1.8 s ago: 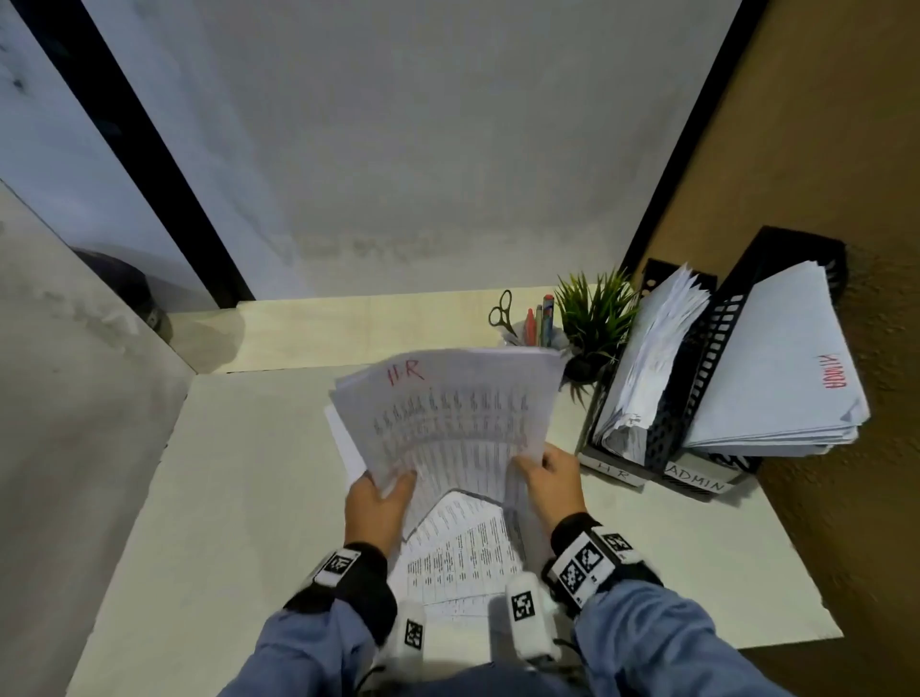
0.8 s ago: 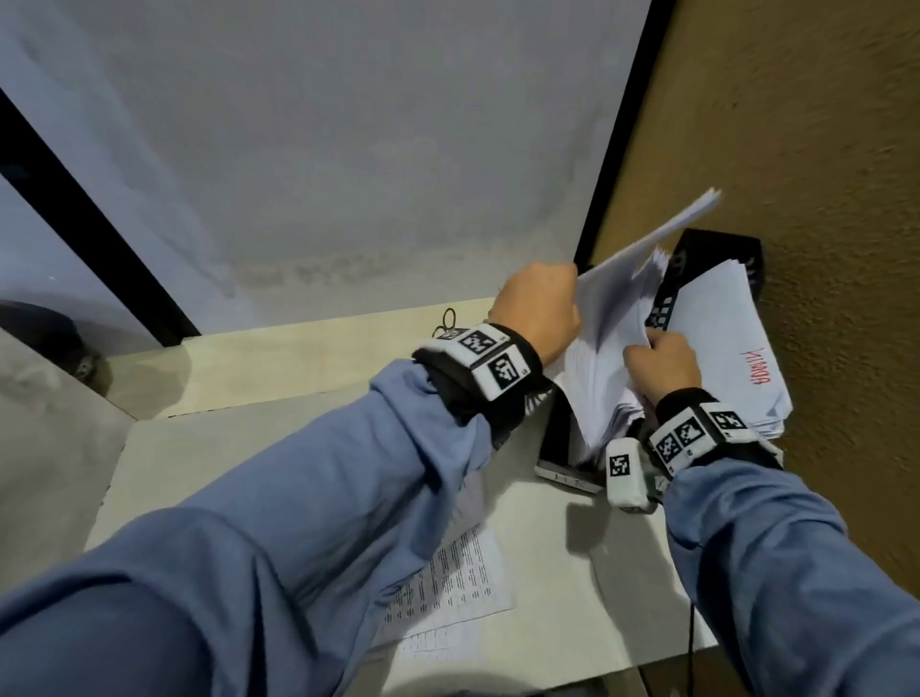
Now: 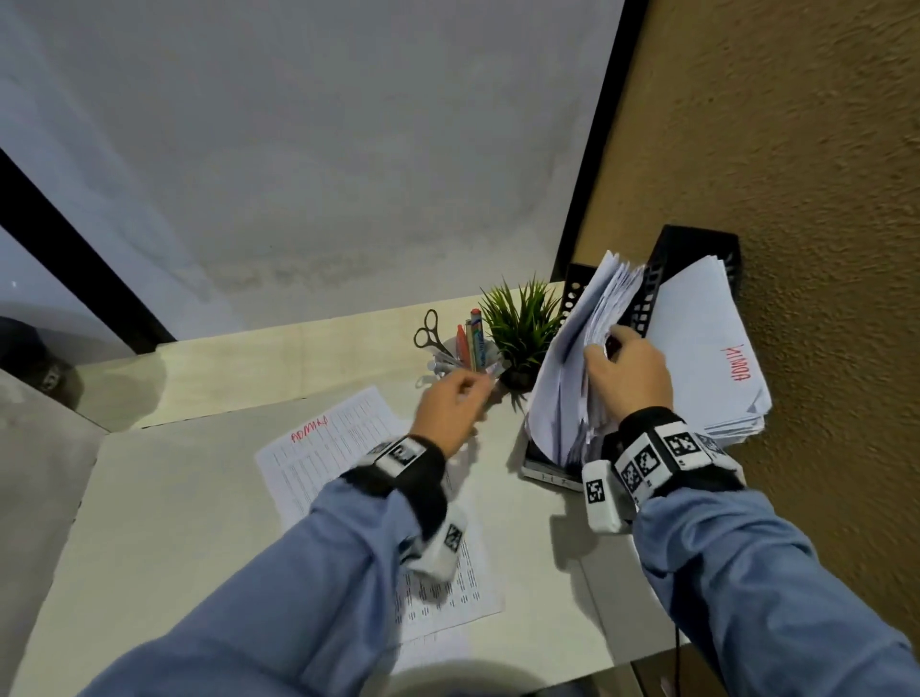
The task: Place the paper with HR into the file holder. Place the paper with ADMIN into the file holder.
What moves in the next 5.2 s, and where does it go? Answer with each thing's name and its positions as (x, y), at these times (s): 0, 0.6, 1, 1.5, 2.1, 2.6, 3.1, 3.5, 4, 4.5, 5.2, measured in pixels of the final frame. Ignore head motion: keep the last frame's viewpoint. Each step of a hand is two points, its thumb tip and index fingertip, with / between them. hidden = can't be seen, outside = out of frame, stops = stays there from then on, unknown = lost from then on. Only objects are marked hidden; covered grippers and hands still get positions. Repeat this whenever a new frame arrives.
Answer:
printed sheets marked ADMIN: (338, 460) (359, 501) (371, 501) (387, 502) (417, 552) (417, 572) (417, 544) (406, 536) (411, 566) (411, 581) (408, 563)
left hand: (488, 379)/(488, 386) (335, 539)/(277, 534) (292, 516)/(301, 506) (302, 506)/(309, 497) (269, 510)/(262, 500) (346, 522)/(325, 512) (331, 544)/(335, 533) (350, 519)/(338, 529) (305, 554)/(252, 548) (311, 566)/(276, 549) (282, 554)/(304, 546)
right hand: (595, 345)/(599, 339) (457, 528)/(452, 517) (453, 529)/(466, 496) (439, 484)/(458, 456) (489, 501)/(476, 494) (489, 527)/(494, 515) (486, 511)/(487, 496) (463, 510)/(466, 490) (475, 524)/(484, 508) (476, 536)/(477, 523) (483, 528)/(478, 518)

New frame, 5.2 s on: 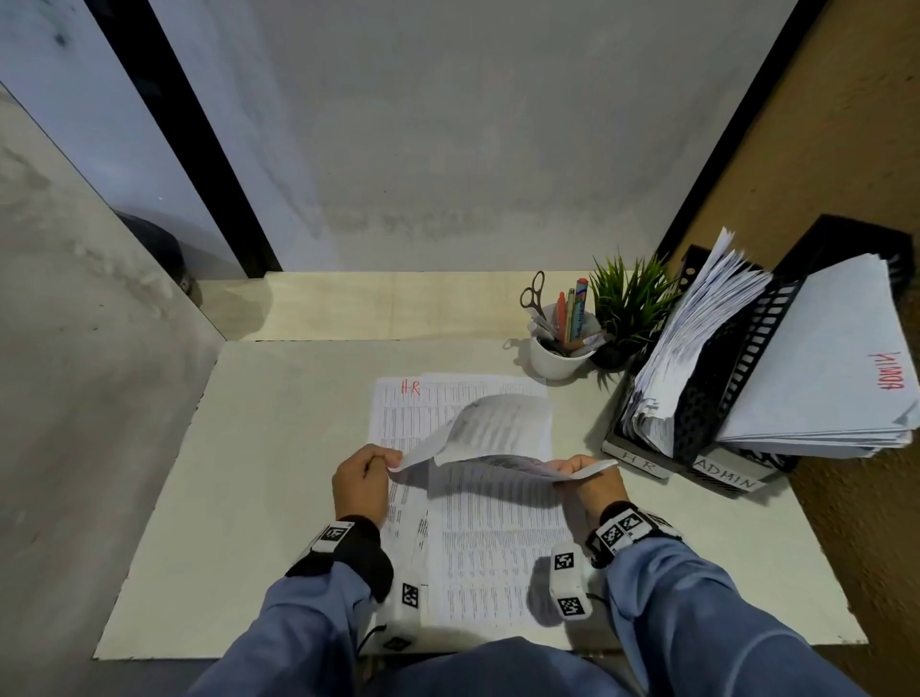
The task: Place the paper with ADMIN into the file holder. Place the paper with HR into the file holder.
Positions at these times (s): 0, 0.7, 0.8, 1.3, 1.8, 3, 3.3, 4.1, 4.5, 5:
printed sheets marked ADMIN: (492, 503) (505, 365) (506, 380) (504, 417) (774, 294) (830, 341) (825, 364) stops
printed sheets marked HR in red: (431, 410) (431, 410) (431, 410) (431, 410) (431, 410) (431, 410) (431, 410) (465, 486) (468, 478) (479, 510)
left hand: (376, 471)/(398, 467) (443, 374)/(439, 363) (458, 391)/(449, 370) (458, 417)/(462, 425) (689, 309)/(690, 344) (797, 428)/(787, 373) (745, 427)/(762, 406) (413, 468)/(387, 453) (390, 463)/(411, 450) (379, 469)/(384, 457)
right hand: (562, 489)/(563, 477) (561, 355)/(571, 342) (550, 374)/(561, 360) (552, 425)/(544, 429) (902, 347)/outside (843, 380)/(876, 348) outside (549, 500)/(560, 484) (527, 497)/(547, 467) (544, 503)/(545, 484)

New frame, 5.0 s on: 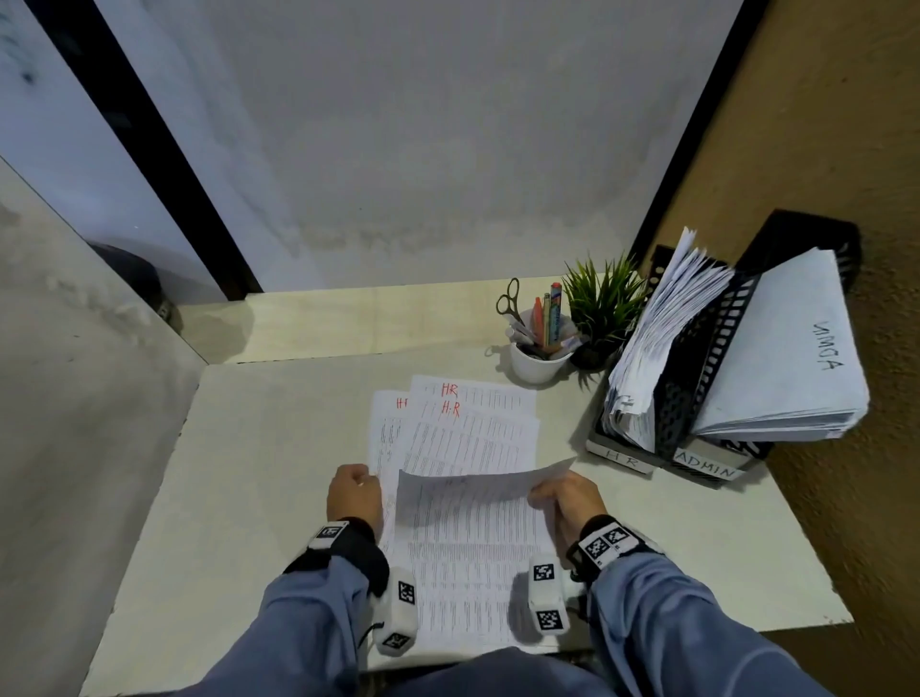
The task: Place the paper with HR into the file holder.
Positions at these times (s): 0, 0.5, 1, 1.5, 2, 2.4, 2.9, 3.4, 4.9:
printed sheets marked HR in red: (467, 517) (467, 511) (471, 496) (478, 498) (472, 515) (476, 522) (485, 513) (472, 493) (523, 312)
left hand: (366, 483)/(371, 471) (389, 467)/(394, 458) (400, 474)/(403, 450) (377, 472)/(378, 458) (404, 489)/(416, 484) (389, 480)/(369, 471) (413, 488)/(405, 488) (399, 434)/(408, 442) (467, 299)/(479, 318)
right hand: (531, 505)/(531, 487) (528, 513)/(528, 491) (529, 489)/(530, 469) (567, 500)/(570, 478) (530, 483)/(532, 464) (549, 477)/(544, 475) (546, 489)/(551, 482) (526, 472)/(536, 464) (604, 342)/(689, 331)

